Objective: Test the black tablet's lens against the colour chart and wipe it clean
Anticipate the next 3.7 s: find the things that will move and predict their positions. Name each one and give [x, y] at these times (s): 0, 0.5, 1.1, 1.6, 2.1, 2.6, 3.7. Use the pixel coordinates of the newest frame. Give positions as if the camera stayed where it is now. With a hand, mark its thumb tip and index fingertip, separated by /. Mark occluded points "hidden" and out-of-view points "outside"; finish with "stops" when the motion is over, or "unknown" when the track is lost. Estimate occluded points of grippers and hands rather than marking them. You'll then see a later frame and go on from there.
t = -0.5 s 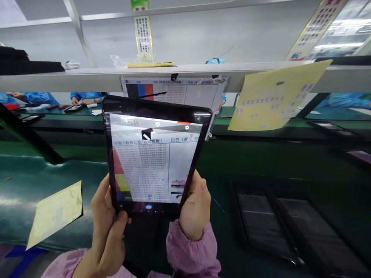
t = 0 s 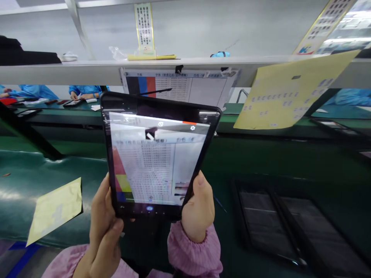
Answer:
black tablet: [155, 158] [150, 190] [135, 195] [129, 189] [131, 190] stops
folded white wiping cloth: hidden [186, 177] [186, 177] [184, 177] [179, 176] [160, 174] [158, 174]
right hand: [199, 172]/[178, 159] [169, 185]/[165, 187] [154, 195]/[154, 198] [171, 179]/[176, 178] [173, 171]/[180, 170] [156, 172]/[155, 168] [154, 173]/[154, 171]

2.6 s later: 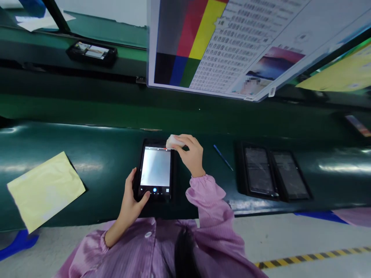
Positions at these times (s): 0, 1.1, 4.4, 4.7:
black tablet: [155, 170] [157, 170] [192, 100] [192, 100]
folded white wiping cloth: [174, 142] [173, 142] hidden [205, 159]
left hand: [148, 188]/[134, 169] [150, 190]/[136, 169] [164, 124]/[154, 126] [185, 132]/[167, 133]

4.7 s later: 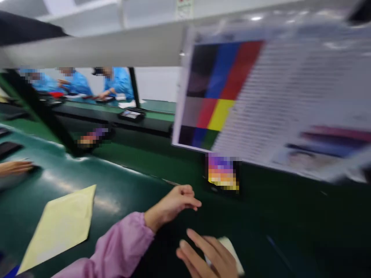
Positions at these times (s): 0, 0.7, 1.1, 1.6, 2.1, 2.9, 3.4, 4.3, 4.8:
left hand: [206, 202]/[184, 195] [214, 260]/[178, 224] [214, 260]/[179, 222] [223, 256]/[196, 222] [216, 259]/[209, 234] [204, 265]/[211, 268] [205, 267]/[214, 272] [203, 260]/[212, 260] [205, 258]/[211, 259]

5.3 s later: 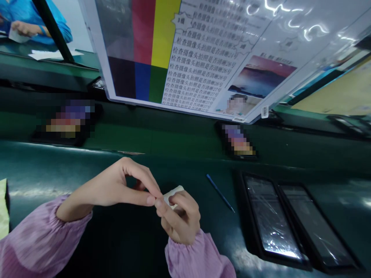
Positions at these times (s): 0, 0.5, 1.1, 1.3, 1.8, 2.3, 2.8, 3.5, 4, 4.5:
black tablet: [70, 119] [70, 119] [70, 119] [70, 119] [70, 119] [103, 120] [111, 121] [122, 127] [130, 133] [129, 168]
black tablet tray: [70, 123] [70, 123] [70, 123] [70, 123] [70, 123] [102, 125] [113, 127] [124, 131] [132, 137] [131, 170]
left hand: [155, 201]/[160, 200] [154, 203]/[160, 202] [155, 204]/[159, 200] [155, 202]/[158, 198] [136, 150]/[138, 146] [104, 132]/[112, 132] [109, 132]/[114, 128] [124, 148]/[124, 147] [123, 150]/[126, 148] [125, 185]/[127, 182]
right hand: [164, 197]/[160, 200] [160, 198]/[158, 202] [161, 197]/[158, 202] [161, 199]/[159, 201] [161, 204]/[151, 198] [146, 209]/[134, 204] [145, 208]/[134, 203] [138, 196]/[138, 197] [154, 180]/[153, 178] [165, 173]/[163, 173]

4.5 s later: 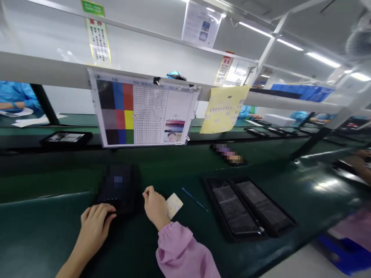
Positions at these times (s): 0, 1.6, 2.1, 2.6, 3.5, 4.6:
black tablet: [117, 188] [114, 236] [113, 233] [108, 229] [58, 202] [68, 220]
black tablet tray: [118, 192] [117, 242] [108, 206] stops
right hand: [146, 194]/[145, 195] [129, 200]/[130, 200] [142, 187]/[135, 196] [136, 195]/[131, 201] [112, 214]/[100, 223] [144, 213]/[136, 205]

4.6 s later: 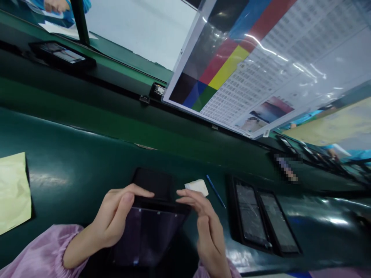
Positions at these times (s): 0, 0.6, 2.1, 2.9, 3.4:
black tablet: [148, 234] [183, 201] [236, 170] [243, 172] [241, 170]
left hand: [131, 190]/[150, 194] [151, 190]/[157, 153] [183, 229]/[185, 185] [184, 236]/[187, 187] [197, 231]/[180, 190]
right hand: [197, 211]/[183, 192] [226, 212]/[201, 187] [305, 221]/[262, 186] [325, 229]/[269, 180] [313, 226]/[267, 186]

